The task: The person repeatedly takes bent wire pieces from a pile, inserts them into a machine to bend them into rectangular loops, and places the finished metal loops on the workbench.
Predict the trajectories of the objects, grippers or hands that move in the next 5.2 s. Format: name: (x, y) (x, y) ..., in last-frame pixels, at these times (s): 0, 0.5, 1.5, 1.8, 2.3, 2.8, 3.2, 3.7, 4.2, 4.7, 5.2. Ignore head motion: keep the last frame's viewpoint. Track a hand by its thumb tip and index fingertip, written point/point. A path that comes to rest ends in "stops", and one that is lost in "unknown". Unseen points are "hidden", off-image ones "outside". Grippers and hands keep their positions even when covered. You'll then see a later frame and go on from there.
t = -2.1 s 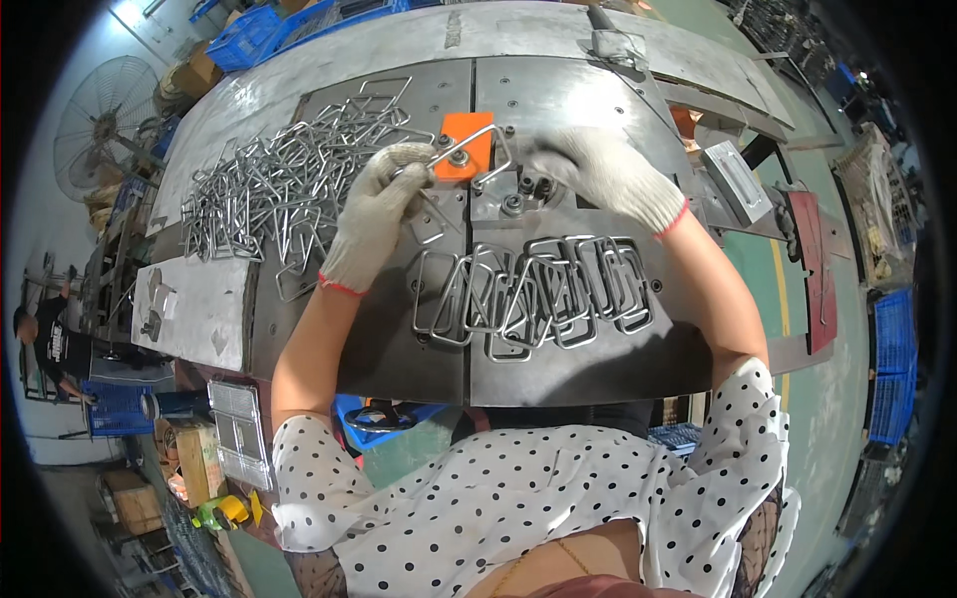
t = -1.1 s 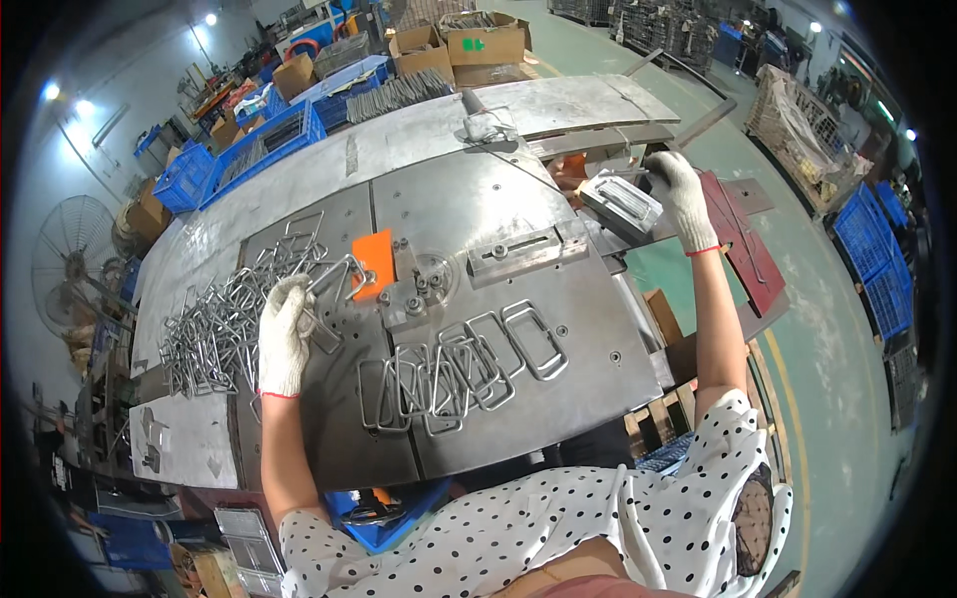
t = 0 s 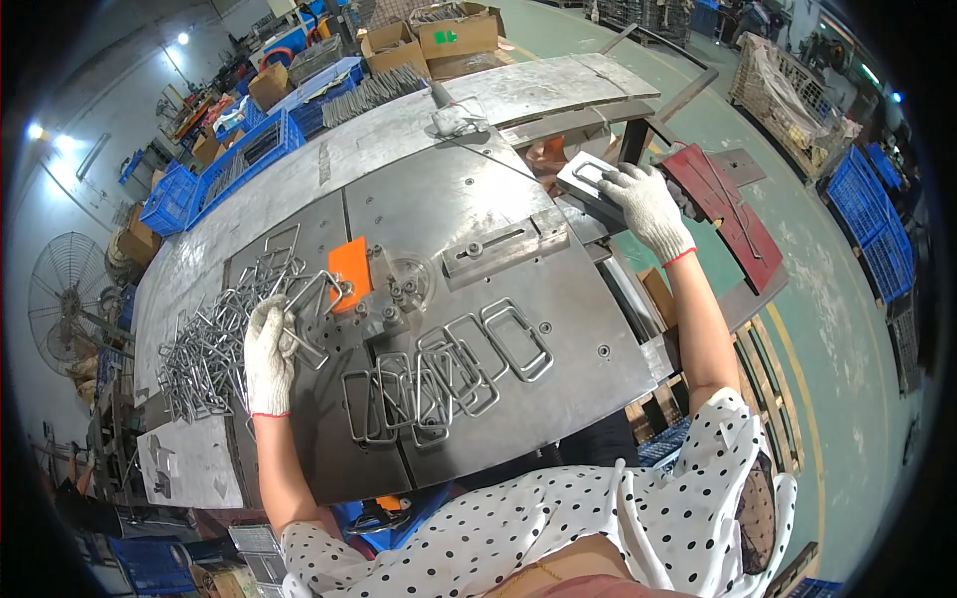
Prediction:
rectangular wire loop: (601, 179) (596, 178) (594, 173) (605, 159) (497, 336) (517, 344) stops
bent steel wire piece: (320, 292) (318, 293) (324, 291) (333, 291) (339, 296) (359, 247) (372, 258) (406, 250) (405, 257) (397, 261) (398, 262)
bent steel wire piece: (304, 344) (303, 345) (311, 345) (316, 346) (323, 348) (322, 340) (321, 341) (317, 345) (337, 267) hidden hidden
left hand: (275, 310)/(279, 300) (275, 310)/(278, 300) (286, 305)/(295, 294) (295, 303)/(307, 291) (298, 307)/(310, 294) (310, 311)/(320, 295) (307, 311)/(322, 303) (296, 308)/(314, 302) (333, 234)/(352, 231) (368, 237)/(383, 235) (365, 239)/(380, 237)
right hand: (620, 198)/(604, 183) (609, 198)/(592, 183) (597, 172)/(602, 165) (610, 155)/(608, 143) (491, 356)/(466, 325) (369, 223)/(363, 225) (366, 240)/(362, 231) (421, 239)/(399, 232) stops

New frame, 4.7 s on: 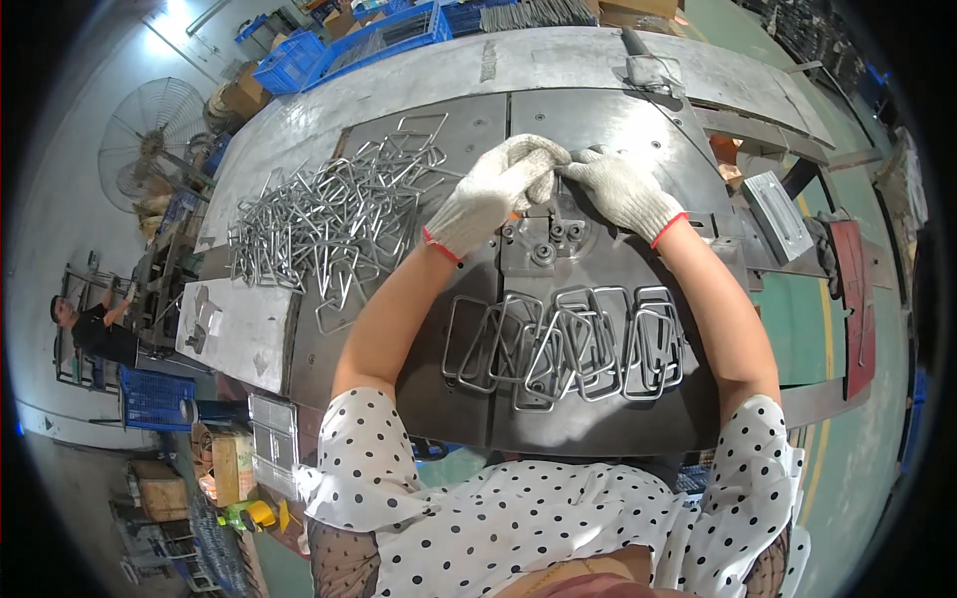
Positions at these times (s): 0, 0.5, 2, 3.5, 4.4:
left hand: (545, 158)/(561, 162) (541, 159)/(558, 163) (544, 163)/(563, 164) (406, 166)/(413, 164) (388, 169)/(394, 158)

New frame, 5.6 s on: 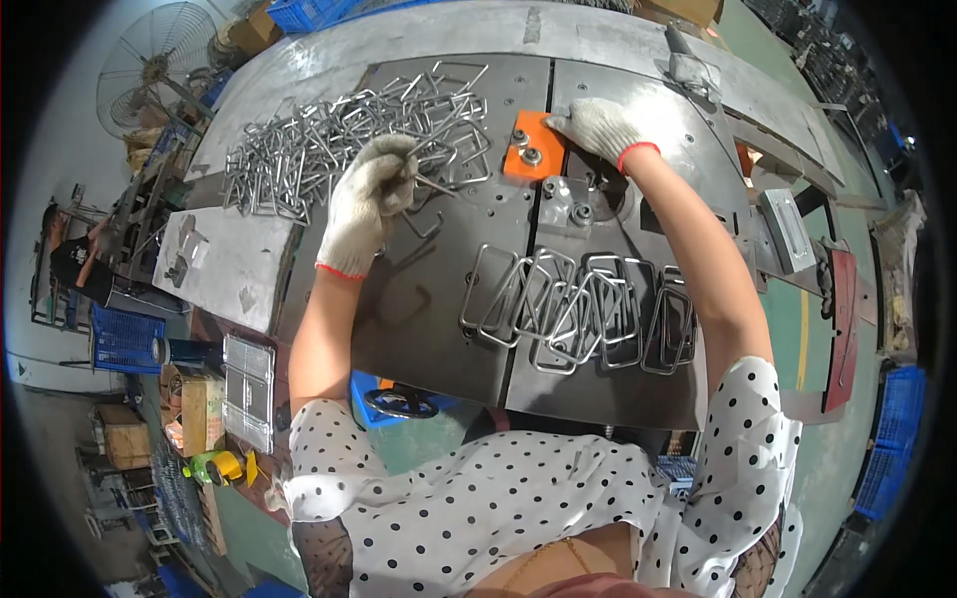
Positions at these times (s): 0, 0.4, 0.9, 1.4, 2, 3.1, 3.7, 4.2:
bent steel wire piece: (576, 161) (575, 158) (494, 277) (500, 284) stops
bent steel wire piece: (414, 218) (420, 229) (423, 223) (435, 224) (441, 222) (495, 155) hidden hidden
bent steel wire piece: (434, 167) (437, 176) (440, 175) (475, 152) (571, 150) (589, 164) stops
left hand: (387, 163)/(403, 147) (396, 167)/(415, 151) (399, 167)/(417, 154) (420, 168)/(447, 159) (426, 174)/(455, 176) (501, 88)/(522, 93) (582, 119)/(599, 130) (594, 127)/(613, 136)
right hand: (542, 122)/(574, 128) (542, 119)/(568, 133) (476, 239)/(501, 226) (502, 123)/(506, 113) (568, 121)/(568, 116) (611, 156)/(594, 137) stops

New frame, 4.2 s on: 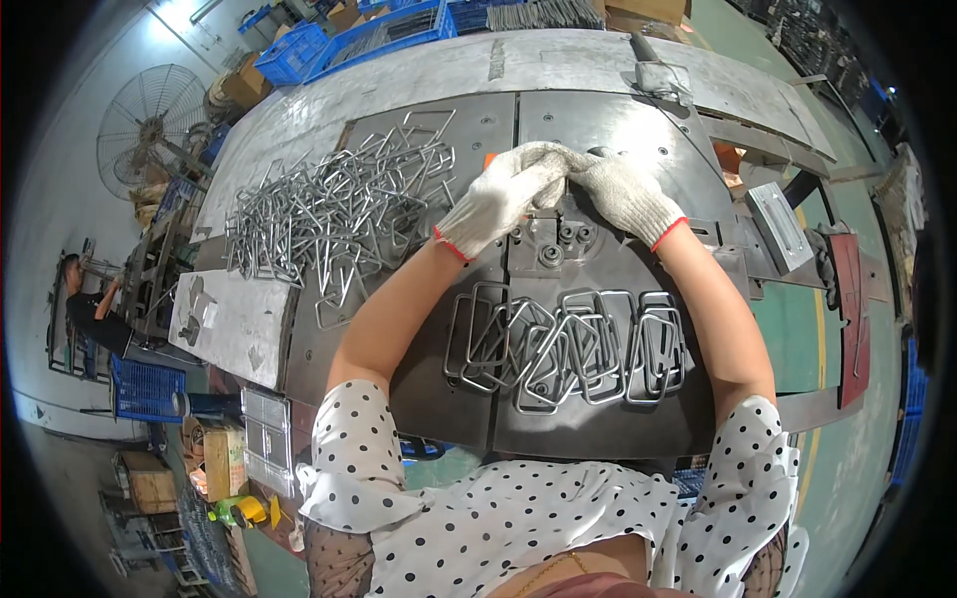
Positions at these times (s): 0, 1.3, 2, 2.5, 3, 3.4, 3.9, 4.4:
left hand: (556, 161)/(579, 166) (550, 163)/(570, 172) (548, 168)/(567, 171) (550, 170)/(569, 172) (551, 169)/(571, 172) (552, 170)/(573, 171) (553, 168)/(574, 170) (425, 111)/(442, 102)

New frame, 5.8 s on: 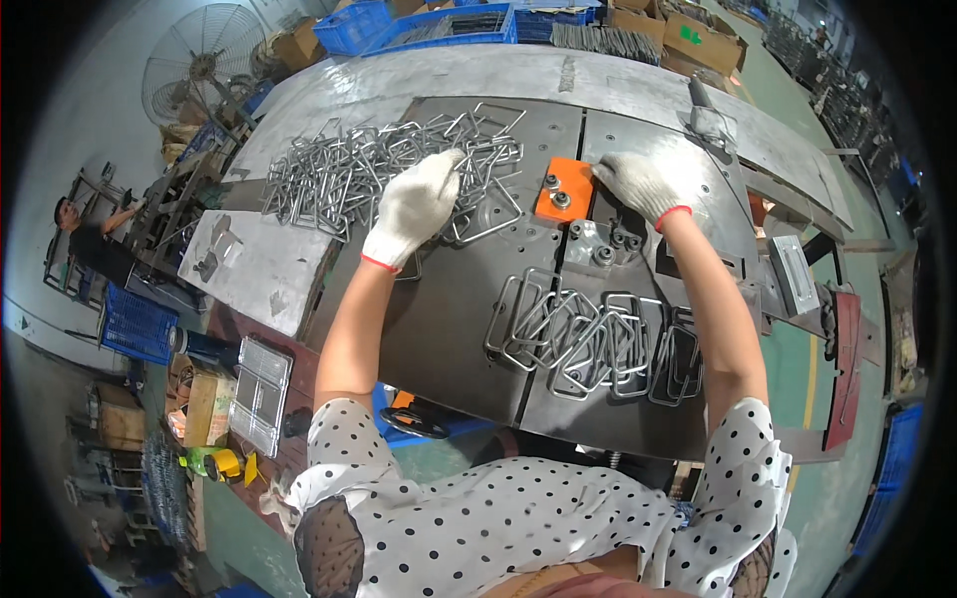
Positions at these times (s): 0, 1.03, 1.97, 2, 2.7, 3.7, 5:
bent steel wire piece: (601, 199) (560, 296) (567, 307) stops
bent steel wire piece: hidden hidden (471, 123) (474, 120) (462, 89) (617, 205) (617, 210)
left hand: (450, 171)/(453, 158) (459, 177)/(451, 171) (423, 160)/(416, 150) (421, 159)/(414, 148) (413, 159)/(403, 155) (448, 168)/(445, 151) (620, 177)/(630, 183)
right hand: (592, 170)/(604, 172) (531, 275)/(549, 255) (463, 93)/(468, 81) (469, 90)/(474, 77) (502, 84)/(488, 82) (628, 198)/(622, 182) (631, 202)/(619, 189)

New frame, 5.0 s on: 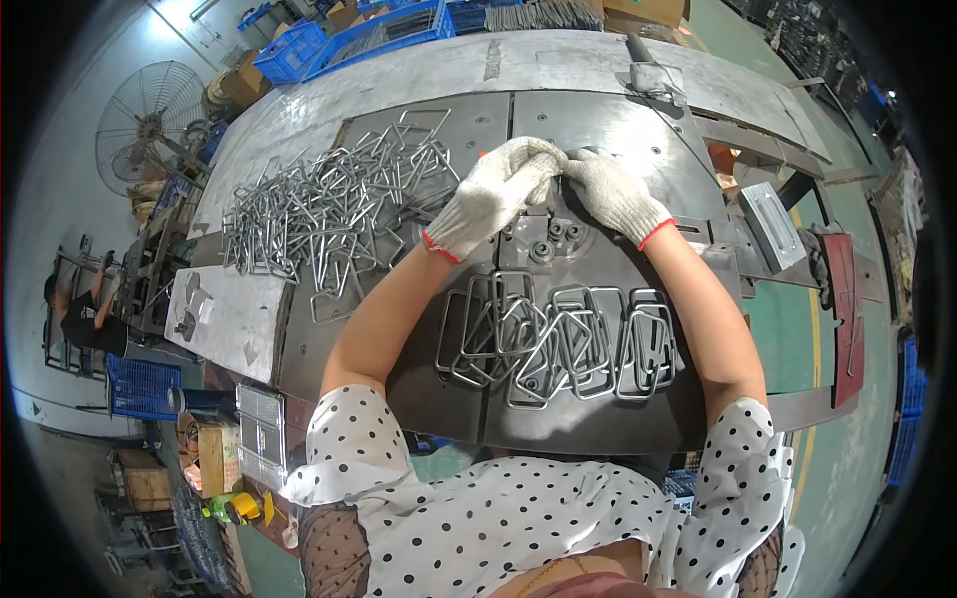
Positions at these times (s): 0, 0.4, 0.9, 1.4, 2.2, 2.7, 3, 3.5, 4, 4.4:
bent steel wire piece: (411, 244) (411, 244) (411, 244) (411, 244) (411, 244) (411, 244) (432, 244) (434, 226) (443, 222) (447, 210)
bent steel wire piece: (559, 194) (560, 194) (560, 193) (560, 197) (560, 198) (565, 195) (563, 192) (558, 192) (549, 189) (587, 291)
left hand: (548, 162)/(562, 165) (549, 163)/(564, 165) (546, 166)/(562, 163) (550, 166)/(565, 164) (555, 164)/(567, 161) (442, 213)/(439, 191) (428, 261)/(436, 232) (425, 235)/(431, 209) (427, 228)/(426, 206) (433, 215)/(435, 201)
right hand: (577, 182)/(563, 170) (578, 183)/(563, 170) (580, 182)/(563, 169) (582, 181)/(564, 168) (588, 180)/(561, 164) (587, 176)/(565, 160) (590, 178)/(568, 161) (524, 152)/(543, 154) (505, 152)/(541, 160) (573, 278)/(598, 270)

